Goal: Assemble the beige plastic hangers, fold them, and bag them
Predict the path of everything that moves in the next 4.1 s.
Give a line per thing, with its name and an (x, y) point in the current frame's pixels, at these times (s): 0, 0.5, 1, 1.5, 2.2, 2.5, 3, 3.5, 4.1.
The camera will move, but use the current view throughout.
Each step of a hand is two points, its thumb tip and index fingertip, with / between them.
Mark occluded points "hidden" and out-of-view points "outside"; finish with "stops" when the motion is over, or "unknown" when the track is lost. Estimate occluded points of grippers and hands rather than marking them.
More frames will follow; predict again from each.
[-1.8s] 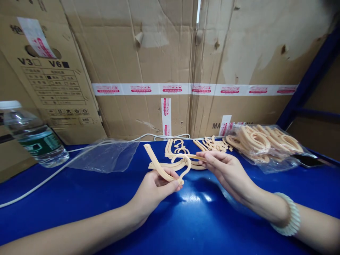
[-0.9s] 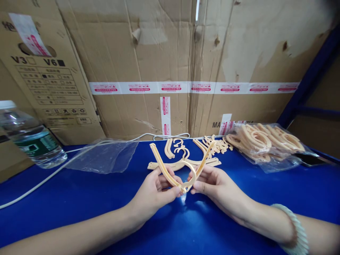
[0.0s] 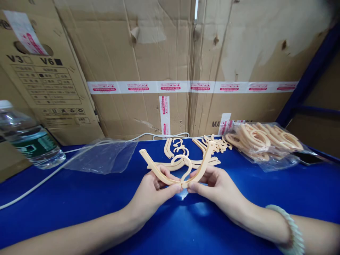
beige plastic hanger: (180, 180) (175, 171) (183, 171) (184, 169) (182, 168) stops
curved beige hanger arm: (202, 170) (197, 174) (201, 174) (201, 172) (199, 170) (200, 170) (198, 172) stops
left hand: (186, 187)/(169, 180) (171, 168)/(161, 171) (167, 179)/(171, 179) (171, 185)/(176, 178) (165, 174)/(172, 174) (163, 173)/(167, 176) (165, 173)/(169, 176) (164, 174)/(171, 171) (166, 176)/(172, 171)
right hand: (185, 191)/(189, 181) (209, 172)/(205, 168) (212, 173)/(213, 174) (211, 170)/(206, 163) (209, 168)/(204, 163) (210, 167)/(205, 163) (204, 181)/(203, 184) (204, 177)/(204, 179) (202, 180)/(204, 183)

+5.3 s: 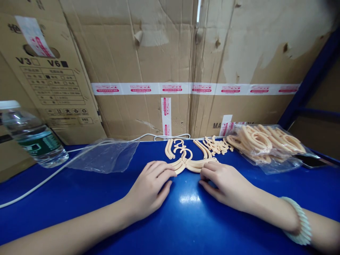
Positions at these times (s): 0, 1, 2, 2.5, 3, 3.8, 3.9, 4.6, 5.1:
curved beige hanger arm: (170, 149) (170, 149) (170, 149) (171, 148) (170, 150) (171, 153) (169, 156) (156, 193) (158, 196)
beige hanger hook: (178, 144) (178, 144) (178, 144) (178, 141) (183, 131) (208, 174) (205, 174) (199, 188) (199, 193)
left hand: (170, 180)/(178, 177) (173, 189)/(171, 197) (162, 163)/(167, 163) (161, 157)/(168, 156) (163, 149)/(167, 153) (183, 180)/(173, 149) (185, 185)/(174, 157) (184, 204)/(170, 201) (185, 209)/(173, 208)
right hand: (203, 180)/(204, 184) (199, 188)/(205, 194) (198, 154)/(199, 157) (179, 144)/(181, 142) (180, 134)/(180, 134) (190, 187)/(192, 177) (189, 186)/(191, 179) (189, 200)/(193, 196) (186, 205)/(193, 201)

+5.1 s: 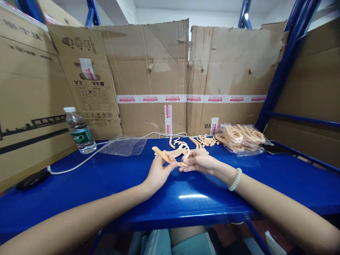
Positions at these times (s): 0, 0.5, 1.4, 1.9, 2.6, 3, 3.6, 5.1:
curved beige hanger arm: (164, 157) (165, 157) (167, 152) (166, 152) (165, 151) (166, 151) (163, 150) (158, 145)
beige hanger hook: (185, 153) (184, 154) (183, 154) (174, 151) (175, 149) (177, 148) (175, 149) (170, 140)
curved beige hanger arm: (197, 143) (197, 143) (197, 143) (196, 141) (190, 134) (183, 139) (190, 141) (188, 150)
left hand: (178, 162)/(172, 162) (178, 164)/(172, 162) (184, 162)/(176, 158) (179, 158)/(174, 157) (181, 160)/(177, 158) (184, 161)/(178, 158) (182, 159)/(180, 158) (174, 150)/(169, 150)
right hand: (179, 163)/(183, 161) (177, 166)/(182, 162) (178, 161)/(179, 160) (191, 143)/(189, 141) (195, 129)/(193, 129) (196, 144)/(196, 144) (182, 153)/(181, 151) (192, 154)/(193, 151)

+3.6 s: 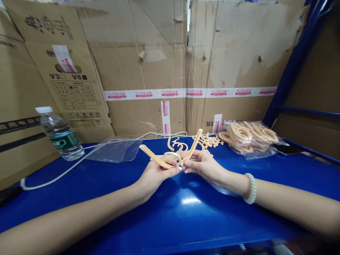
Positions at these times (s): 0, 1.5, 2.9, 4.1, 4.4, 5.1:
curved beige hanger arm: (158, 161) (152, 152) (170, 160) (166, 157) stops
beige hanger hook: (173, 157) (168, 145) (178, 146) (180, 147) hidden hidden
curved beige hanger arm: (193, 148) (191, 159) (193, 159) (197, 159) stops
curved beige hanger arm: (169, 144) (169, 144) (169, 144) (164, 143) (168, 157) (161, 158)
beige hanger hook: hidden hidden (174, 140) (177, 126) (191, 137) (186, 146)
left hand: (183, 170)/(180, 169) (172, 158)/(167, 157) (170, 173)/(169, 165) (164, 143)/(166, 145) (172, 159)/(176, 159) (177, 168)/(170, 165)
right hand: (182, 163)/(181, 158) (195, 163)/(196, 158) (199, 160)/(197, 160) (174, 128)/(176, 128) (189, 140)/(188, 141) (185, 158)/(190, 153)

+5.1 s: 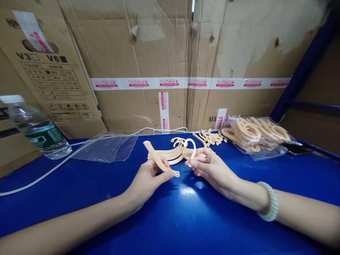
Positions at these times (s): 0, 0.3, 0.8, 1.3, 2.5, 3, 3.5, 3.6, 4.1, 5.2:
curved beige hanger arm: (158, 161) (157, 169) (157, 178) (159, 169) (155, 164) (153, 165) (153, 164) (152, 164) (154, 167) (156, 170)
beige hanger hook: (190, 150) (193, 155) (187, 162) (188, 163) (167, 158) (176, 156) (175, 156) (175, 156) (174, 161) (176, 165)
curved beige hanger arm: (200, 140) (200, 140) (200, 140) (200, 140) (200, 138) (197, 133) (184, 142) (187, 143) (191, 155) (193, 163)
left hand: (177, 173)/(169, 169) (177, 175)/(169, 174) (178, 181)/(172, 180) (179, 182)/(171, 180) (179, 175)/(174, 171) (180, 178)/(176, 171) (179, 177)/(175, 172) (179, 177)/(175, 172) (180, 180)/(176, 177) (180, 183)/(177, 182)
right hand: (187, 162)/(192, 155) (184, 169)/(185, 168) (182, 176)/(185, 173) (178, 182)/(186, 175) (206, 144)/(201, 148) (205, 132)/(203, 130) (191, 155)/(191, 150) (189, 160)/(189, 148) (182, 177)/(182, 169) (179, 191)/(183, 178)

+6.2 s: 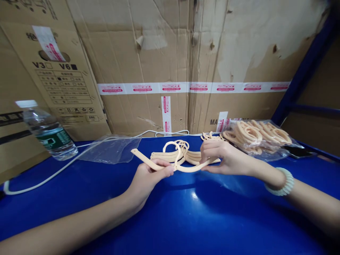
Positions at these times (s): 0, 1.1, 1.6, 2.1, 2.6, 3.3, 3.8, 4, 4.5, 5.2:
curved beige hanger arm: (151, 164) (167, 153) (166, 151) (169, 151) (170, 153) (166, 159) (164, 158) (163, 157) (163, 158) (164, 161)
beige hanger hook: (173, 150) (177, 140) (177, 138) (177, 138) (178, 138) (183, 141) (178, 139) (177, 140) (178, 146) (177, 139)
curved beige hanger arm: (197, 168) (194, 150) (192, 149) (193, 148) (193, 148) (196, 164) (193, 157) (192, 154) (193, 157) (197, 159)
small beige hanger clip: hidden hidden hidden hidden (220, 142) (213, 144) (222, 146) (219, 144) (215, 146) (224, 147)
left hand: (174, 168)/(169, 166) (176, 174)/(178, 163) (171, 170)/(175, 161) (169, 166)/(172, 158) (168, 165)/(171, 154) (164, 159)/(169, 158) (163, 159)/(171, 155) (163, 158)/(170, 156) (162, 158)/(170, 157) (164, 162)/(170, 161)
right hand: (202, 168)/(202, 168) (199, 150)/(196, 152) (202, 154)/(197, 153) (214, 144)/(210, 145) (219, 143)/(216, 145) (215, 140)/(214, 142) (208, 149)/(210, 151) (208, 148)/(209, 152) (206, 153)/(211, 157) (227, 134)/(223, 131)

